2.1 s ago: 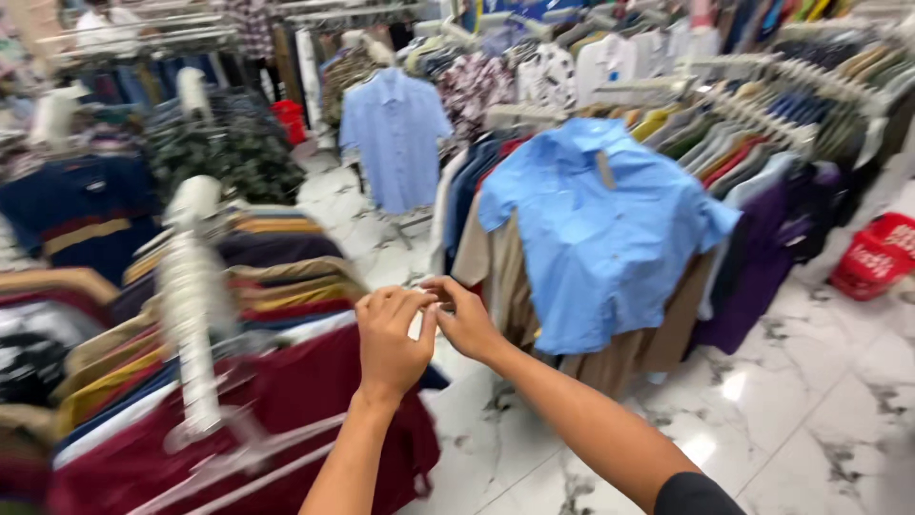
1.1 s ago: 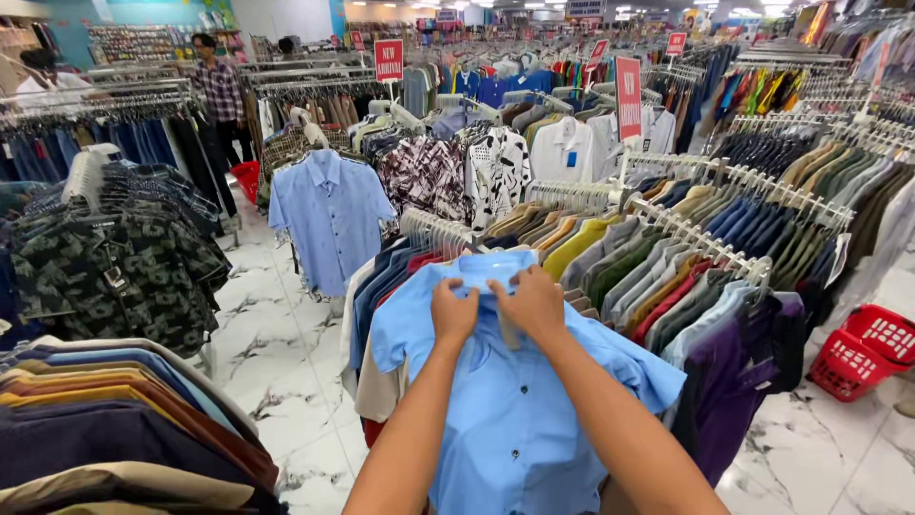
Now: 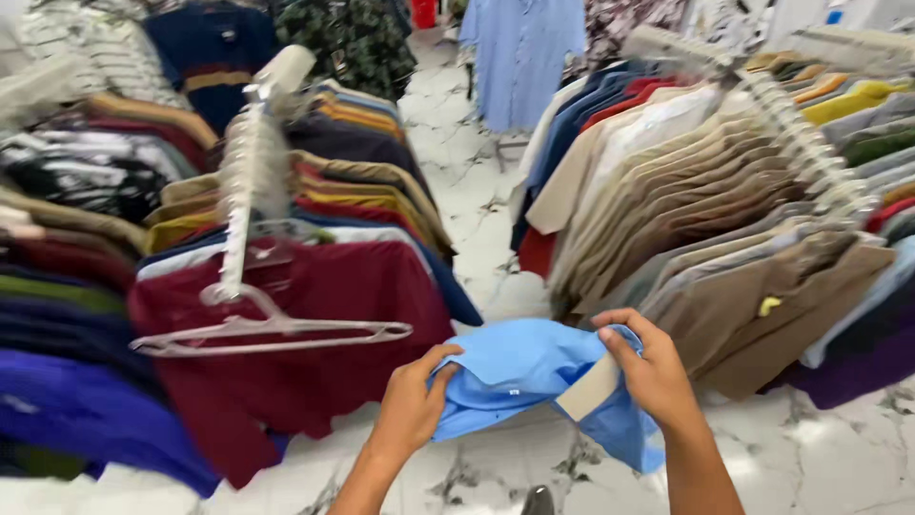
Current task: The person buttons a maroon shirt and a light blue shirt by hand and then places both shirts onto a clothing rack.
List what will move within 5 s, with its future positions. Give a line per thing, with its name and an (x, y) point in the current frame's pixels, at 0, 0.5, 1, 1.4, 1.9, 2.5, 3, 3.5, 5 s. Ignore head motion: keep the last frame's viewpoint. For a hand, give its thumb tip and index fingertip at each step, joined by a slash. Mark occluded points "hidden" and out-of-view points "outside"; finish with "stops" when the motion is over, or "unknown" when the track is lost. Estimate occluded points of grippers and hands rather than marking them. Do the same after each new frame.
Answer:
light blue shirt: (536, 375) (335, 477) (247, 445) (228, 406) (229, 413) (285, 377) (281, 364) (265, 388) (266, 377)
clear plastic hanger: (269, 329) (269, 329) (269, 329) (288, 334) (277, 330) (268, 331) (247, 320) (246, 334) (259, 331)
left hand: (452, 365)/(464, 354) (215, 443)/(227, 421) (143, 408)/(156, 396) (133, 367)/(151, 361) (201, 338)/(235, 326) (249, 332)/(257, 335) (246, 332)/(253, 330) (218, 336)/(232, 324) (151, 367)/(158, 358)
right hand: (603, 329)/(593, 330) (389, 417)/(374, 420) (262, 378)/(272, 343) (284, 360)/(277, 362) (288, 360)/(284, 360) (391, 320)/(392, 305) (336, 348)/(332, 342) (309, 339)/(305, 332) (327, 311)/(324, 310)

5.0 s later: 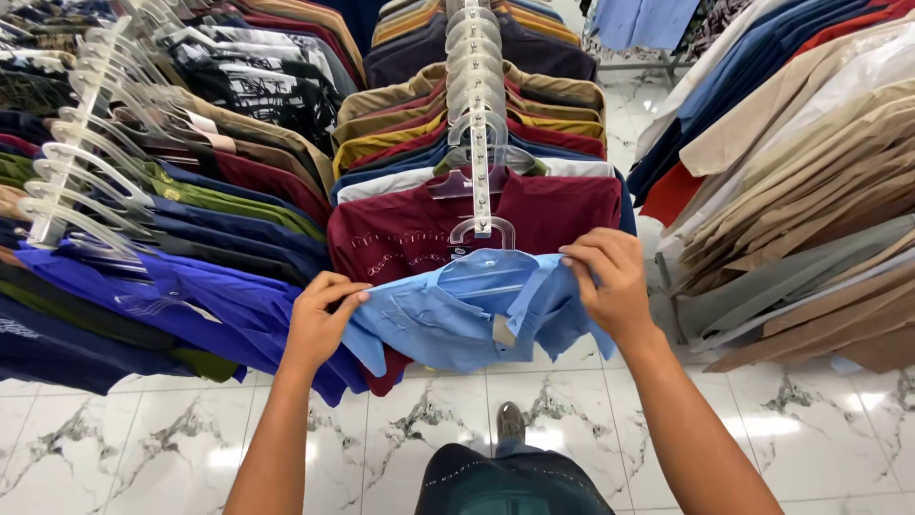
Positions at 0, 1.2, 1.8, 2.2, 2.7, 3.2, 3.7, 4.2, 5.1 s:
light blue shirt: (479, 312) (489, 301) stops
left hand: (367, 292)/(371, 283) (507, 382)/(495, 356) (496, 367)/(498, 362) (500, 373)/(501, 370) (464, 350)/(453, 351) (469, 370)/(465, 356) (472, 372)/(468, 373) (479, 380)/(480, 375) (480, 380)/(485, 374)
right hand: (564, 251)/(562, 250) (521, 355)/(516, 350) (500, 389)/(513, 395) (513, 370)/(513, 371) (522, 372)/(513, 371) (510, 387)/(504, 386) (503, 382)/(504, 383) (489, 386)/(489, 390) (493, 386)/(488, 388)

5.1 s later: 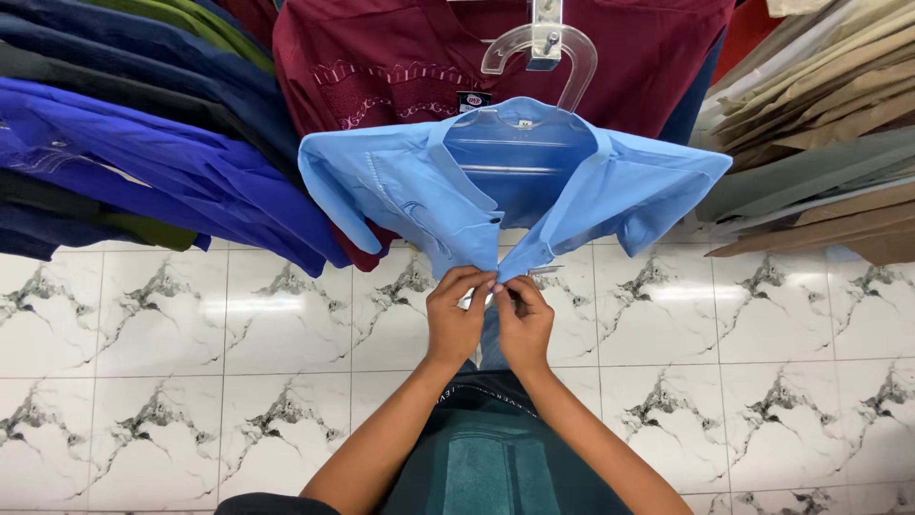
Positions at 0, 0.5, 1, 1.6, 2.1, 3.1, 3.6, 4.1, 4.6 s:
light blue shirt: (508, 186) (511, 184) (512, 183) (507, 189) (504, 186) (509, 191) (504, 201) stops
left hand: (488, 278)/(495, 272) (501, 286)/(505, 267) (494, 272)/(500, 266) (490, 273)/(500, 263) (488, 274)/(500, 253) (446, 229)/(453, 195) (456, 218)/(463, 220) (474, 240)/(470, 216) (461, 232)/(464, 216)
right hand: (500, 284)/(495, 285) (506, 282)/(507, 283) (504, 280)/(508, 274) (504, 279)/(500, 281) (516, 248)/(550, 235) (515, 242)/(516, 236) (510, 241)/(511, 243) (503, 245)/(502, 243) (509, 250)/(509, 246)

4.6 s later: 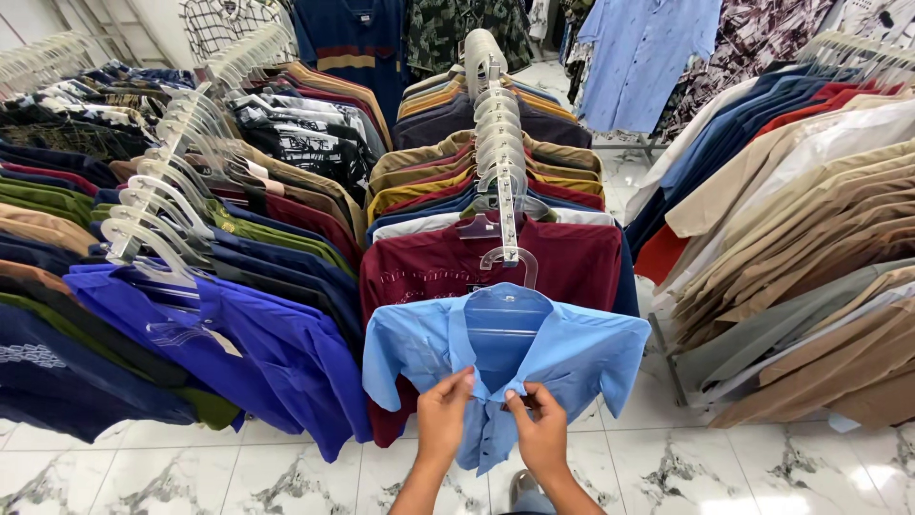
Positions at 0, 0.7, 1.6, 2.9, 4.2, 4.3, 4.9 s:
light blue shirt: (500, 358) (503, 359) (504, 356) (504, 356) (505, 339) stops
maroon embroidered shirt: (490, 262) (490, 262) (490, 262) (490, 262) (496, 264) (499, 260) (499, 285)
left hand: (471, 377)/(473, 368) (498, 392)/(496, 384) (509, 390)/(519, 383) (498, 381)/(498, 374) (474, 177)/(481, 169) (479, 176)/(486, 168) (479, 204)/(481, 189)
right hand: (509, 393)/(509, 391) (512, 403)/(511, 401) (524, 394)/(516, 392) (508, 384)/(508, 387) (519, 182)/(516, 172) (520, 178)/(519, 169) (529, 203)/(526, 193)

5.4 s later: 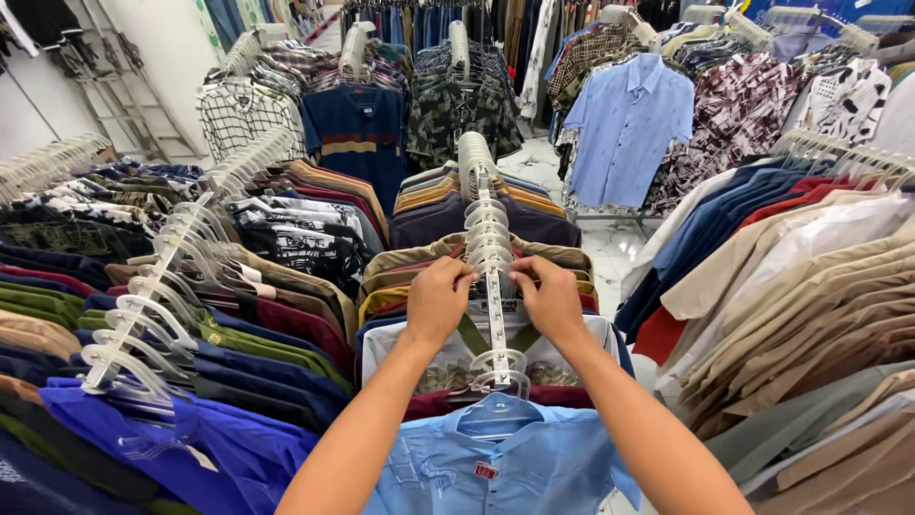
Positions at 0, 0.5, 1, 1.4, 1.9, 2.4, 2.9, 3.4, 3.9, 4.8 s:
white shirt with olive collar: (490, 346) (491, 375) stops
navy blue shirt: (490, 313) (490, 313) (487, 333) (490, 334) (490, 334) (490, 356) stops
dark blue shirt: hidden hidden hidden hidden (491, 302) (491, 311) (490, 339) stops
black shirt: hidden hidden hidden hidden hidden hidden hidden (487, 304) (490, 315) (488, 322)
left hand: (475, 274)/(474, 272) (482, 286)/(482, 279) (470, 275)/(467, 260) (475, 274)/(478, 266) (472, 260)/(477, 251) (474, 274)/(477, 268) (478, 313)/(484, 307) (471, 269)/(468, 257) (472, 286)/(473, 275) (470, 257)/(470, 249)
right hand: (513, 271)/(511, 265) (514, 288)/(513, 280) (511, 282)/(514, 256) (500, 273)/(502, 264) (505, 260)/(503, 250) (508, 276)/(505, 264) (511, 319)/(507, 310) (500, 264)/(506, 257) (510, 283)/(509, 273) (498, 259)/(499, 247)

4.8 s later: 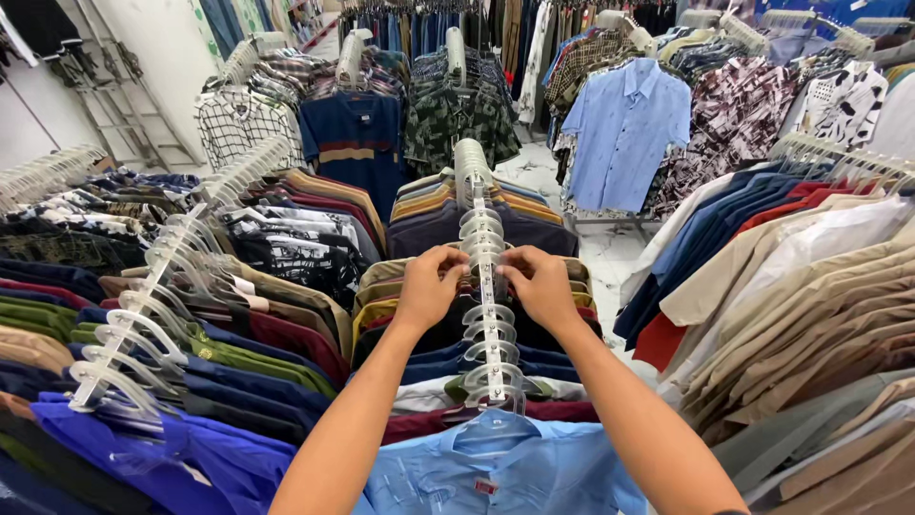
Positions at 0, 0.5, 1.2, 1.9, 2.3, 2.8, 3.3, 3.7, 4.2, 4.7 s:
dark red shirt: (485, 298) (483, 313) stops
mustard yellow shirt: (482, 282) (482, 282) (483, 284) (483, 306) stops
brown shirt: hidden hidden hidden (483, 279) (482, 285) (483, 290) stops
left hand: (469, 267)/(469, 260) (466, 279)/(466, 266) (470, 251)/(469, 248) (467, 290)/(470, 282) (467, 263)/(470, 255) (465, 261)/(470, 256) (462, 259)/(464, 241) (465, 249)/(470, 240) (468, 247)/(472, 236) (467, 237)/(472, 226)
right hand: (497, 269)/(498, 258) (507, 271)/(502, 259) (502, 249)/(501, 242) (505, 286)/(501, 277) (504, 258)/(502, 249) (502, 259)/(499, 249) (503, 256)/(501, 240) (502, 250)/(498, 243) (504, 251)/(503, 244) (502, 246)/(497, 239)

